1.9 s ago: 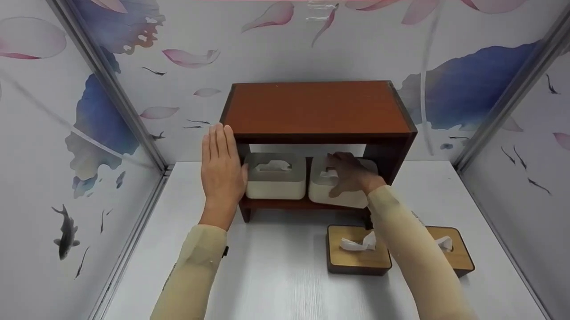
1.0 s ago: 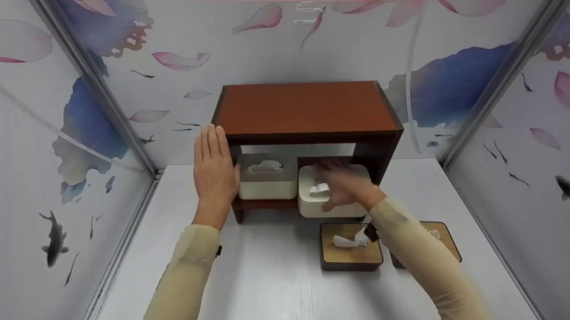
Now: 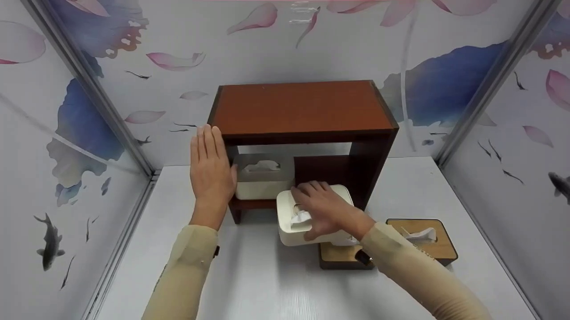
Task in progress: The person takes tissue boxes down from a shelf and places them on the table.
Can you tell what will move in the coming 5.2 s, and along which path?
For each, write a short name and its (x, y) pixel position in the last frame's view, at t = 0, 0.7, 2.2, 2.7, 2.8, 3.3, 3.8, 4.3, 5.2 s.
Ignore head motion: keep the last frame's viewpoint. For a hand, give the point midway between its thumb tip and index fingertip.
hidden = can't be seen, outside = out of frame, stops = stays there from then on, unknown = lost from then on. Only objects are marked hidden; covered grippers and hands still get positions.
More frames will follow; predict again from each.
cream tissue box: (314, 214) (286, 229) (279, 246) stops
right hand: (302, 215) (275, 228) (269, 244) (267, 245) (267, 242) (280, 229) (309, 202) (341, 167) (371, 140)

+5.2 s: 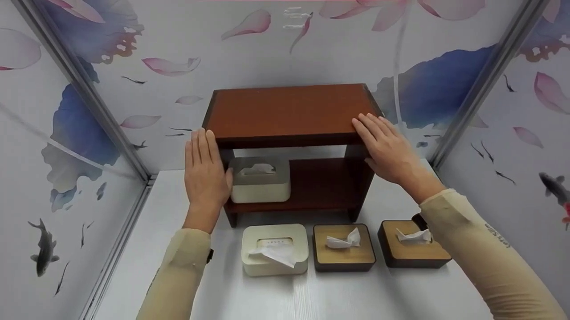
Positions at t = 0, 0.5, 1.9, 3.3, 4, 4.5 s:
cream tissue box: (260, 179) (260, 179) (260, 180) (262, 188) (264, 195) (266, 201)
left hand: (227, 151) (239, 163) (269, 180) (275, 186) (278, 193) (280, 200)

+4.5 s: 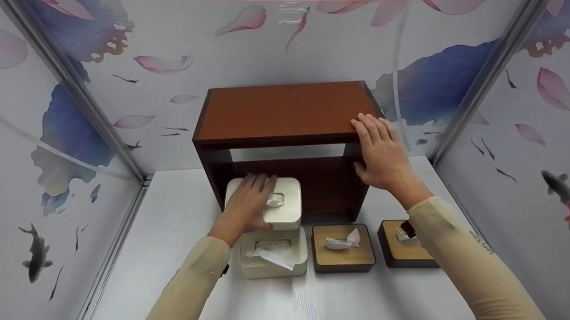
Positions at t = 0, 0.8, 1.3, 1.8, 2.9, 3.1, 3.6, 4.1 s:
cream tissue box: (264, 203) (249, 221) (226, 223) (195, 234) (201, 255) stops
left hand: (278, 202) (264, 219) (240, 222) (210, 233) (214, 253) stops

